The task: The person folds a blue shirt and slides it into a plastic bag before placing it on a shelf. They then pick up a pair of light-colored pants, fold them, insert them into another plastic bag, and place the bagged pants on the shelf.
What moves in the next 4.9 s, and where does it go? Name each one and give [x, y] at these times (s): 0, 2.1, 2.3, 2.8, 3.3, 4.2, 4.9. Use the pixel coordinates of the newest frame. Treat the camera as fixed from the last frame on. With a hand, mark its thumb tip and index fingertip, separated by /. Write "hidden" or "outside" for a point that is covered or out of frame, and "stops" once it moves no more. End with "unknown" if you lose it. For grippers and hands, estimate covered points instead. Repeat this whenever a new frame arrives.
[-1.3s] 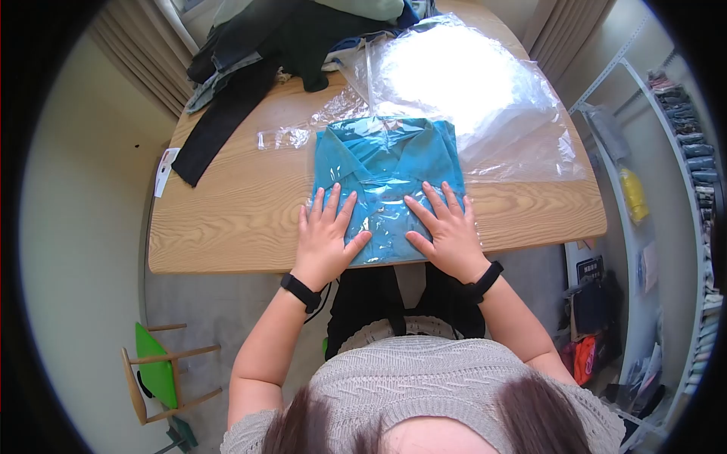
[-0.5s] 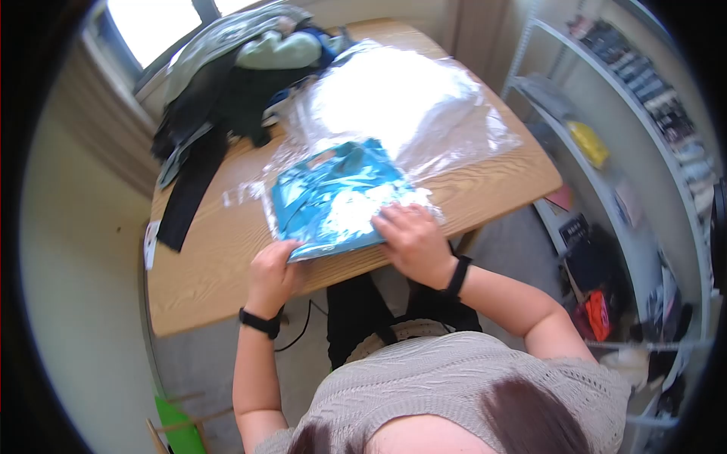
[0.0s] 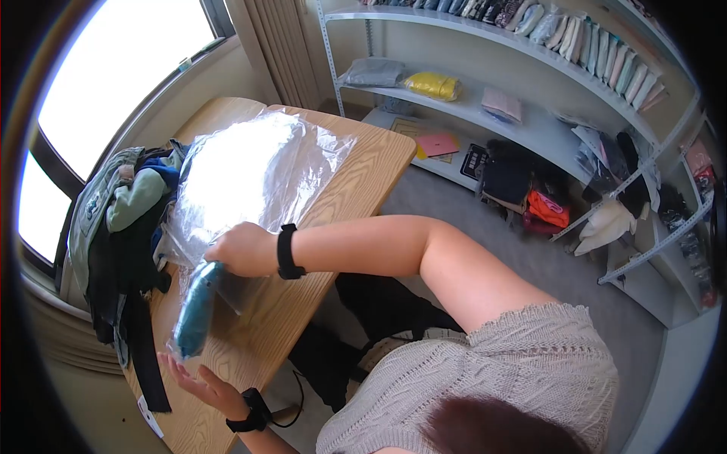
blue shirt in clear plastic bag: [197, 309] [509, 108] stops

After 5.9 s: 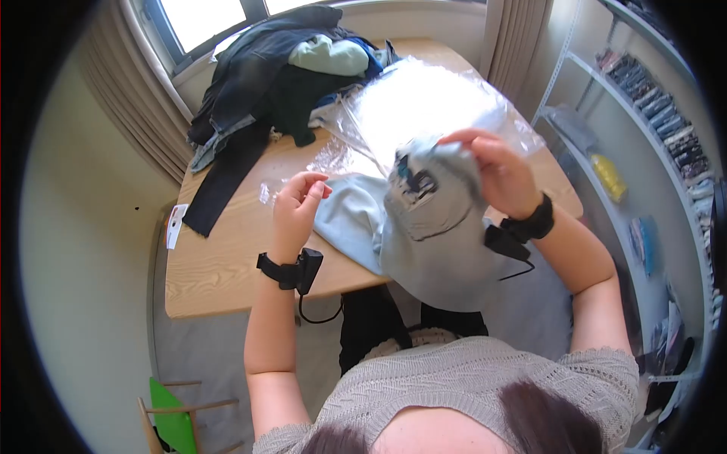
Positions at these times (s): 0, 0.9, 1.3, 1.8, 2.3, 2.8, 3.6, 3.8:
light blue denim pants: [420, 221] [382, 234] [335, 169] [402, 201] [418, 210] [419, 210] [446, 225] [439, 188]
left hand: [321, 183]/[326, 179] [367, 246]/[380, 227] [233, 169]/[233, 141] [207, 197]/[172, 153] [353, 166]/[361, 139] [403, 119]/[406, 129] [460, 200]/[469, 182] [427, 183]/[445, 149]
right hand: [473, 147]/[440, 149] [461, 247]/[456, 223] [482, 93]/[467, 95] [657, 71]/[624, 59] [534, 121]/[515, 111] [499, 130]/[484, 129] [472, 297]/[504, 235] [475, 298]/[498, 252]

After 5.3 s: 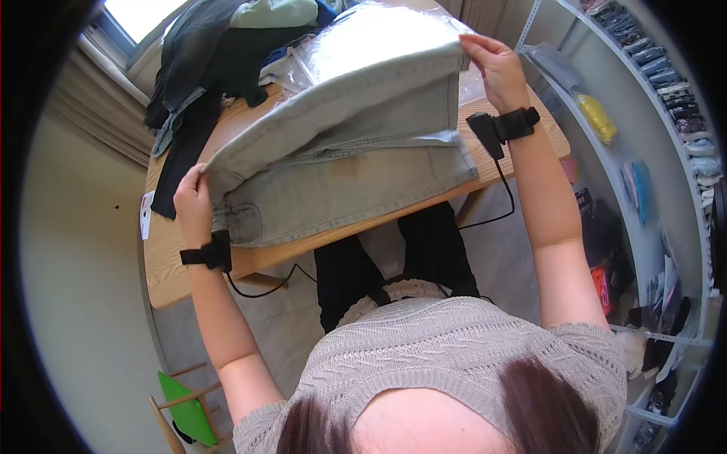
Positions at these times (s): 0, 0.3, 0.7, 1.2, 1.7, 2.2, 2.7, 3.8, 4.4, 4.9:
light blue denim pants: [341, 159] [338, 171] [345, 169] [361, 158] [364, 132] [347, 162] [324, 171] [334, 153] [341, 162] [343, 162]
left hand: [206, 173]/[205, 167] [205, 212]/[206, 204] [308, 215]/[297, 166] [319, 99]/[330, 101] [243, 105]/[254, 90] [276, 194]/[271, 173] [204, 199]/[201, 186] [207, 222]/[206, 198] [371, 219]/[365, 194] [343, 210]/[353, 192]
right hand: [465, 47]/[460, 42] [493, 106]/[486, 99] [456, 143]/[451, 137] [448, 125]/[443, 111] [428, 55]/[431, 60] [447, 125]/[436, 115] [427, 100]/[423, 86] [487, 151]/[470, 141] [401, 194]/[400, 186] [415, 184]/[402, 175]

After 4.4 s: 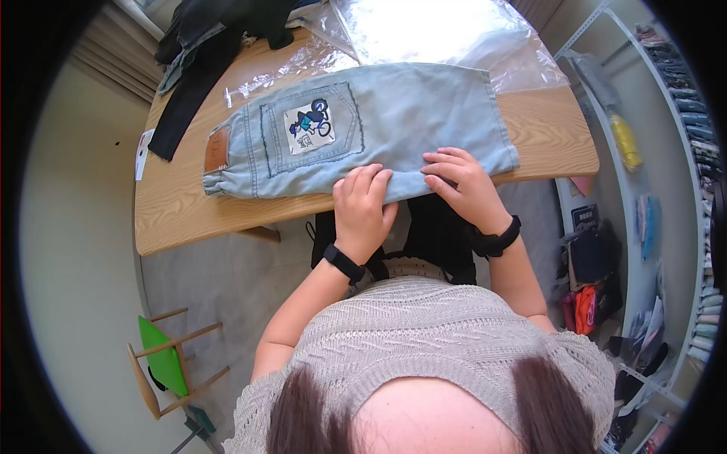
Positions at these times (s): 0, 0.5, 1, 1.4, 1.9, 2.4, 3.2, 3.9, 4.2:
left hand: [391, 200]/[390, 172] [363, 186]/[379, 169] [366, 201]/[381, 179] [367, 197]/[379, 171] [367, 203]/[364, 171] [332, 212]/[334, 176] [364, 158]/[358, 153] [359, 142]/[351, 151] [386, 180]/[403, 158]
right hand: [430, 180]/[429, 170] [446, 171]/[434, 159] [469, 162]/[451, 148] [507, 155]/[493, 123] [491, 143]/[513, 138] [447, 184]/[449, 153] [489, 166]/[492, 142] [491, 134]/[491, 132] [490, 134]/[489, 130]

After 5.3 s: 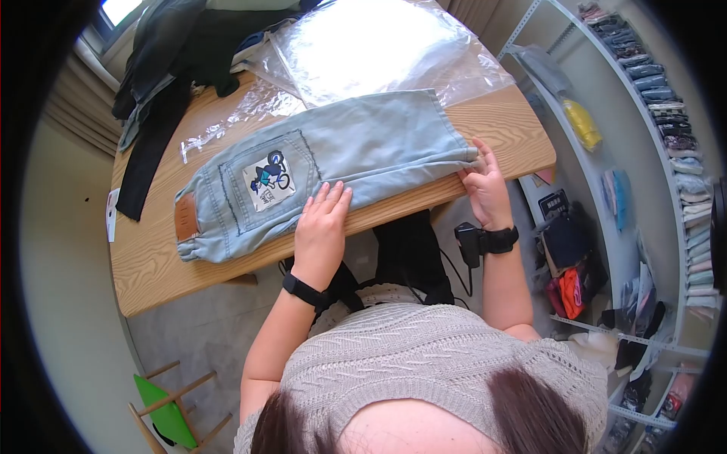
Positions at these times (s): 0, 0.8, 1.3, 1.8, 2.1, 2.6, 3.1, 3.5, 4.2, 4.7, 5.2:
light blue denim pants: [327, 168] [324, 169] [313, 171] [278, 183] [275, 183] [272, 182] [269, 184] [266, 186] [268, 181] [322, 163] [319, 175]
left hand: [337, 214]/[346, 190] [338, 213]/[347, 190] [337, 214]/[346, 191] [337, 218]/[342, 202] [337, 222]/[343, 205] [338, 224]/[343, 209] [344, 233]/[349, 216] [201, 253]/[202, 244] [182, 186]/[169, 173] [319, 200]/[314, 169] [341, 234]/[340, 190]
right hand: [467, 173]/[470, 142] [450, 153]/[457, 150] [439, 131]/[436, 125] [348, 189]/[326, 169] [335, 186]/[311, 172] [329, 189]/[303, 178] [323, 197]/[295, 191] [317, 217]/[292, 196] [306, 235]/[294, 200] [318, 245]/[308, 202] [274, 163]/[271, 150]

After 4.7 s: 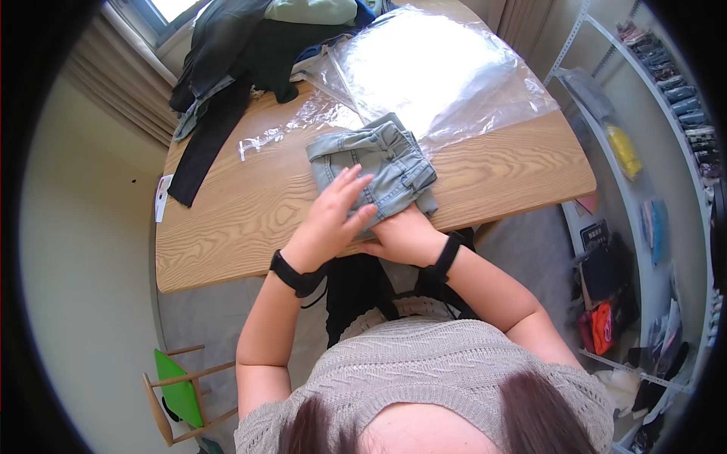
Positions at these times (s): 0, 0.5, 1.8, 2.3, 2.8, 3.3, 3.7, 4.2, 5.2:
light blue denim pants: [375, 173] [371, 183] [380, 184] [375, 178] [376, 180] [383, 181] [407, 187] [527, 165] [548, 154]
left hand: [369, 206]/[367, 176] [386, 240]/[390, 199] [387, 240]/[393, 209] [388, 240]/[393, 209] [389, 242]/[395, 208] [383, 242]/[398, 217] [344, 210]/[353, 194] [375, 130]/[371, 114] [376, 94]/[383, 90]
right hand: [364, 248]/[358, 207] [330, 168]/[328, 156] [327, 149]/[330, 144] [347, 140]/[360, 125] [403, 107]/[427, 119] [410, 162]/[404, 166] [445, 179]/[431, 174] [556, 179]/[545, 170] [460, 98]/[454, 99]

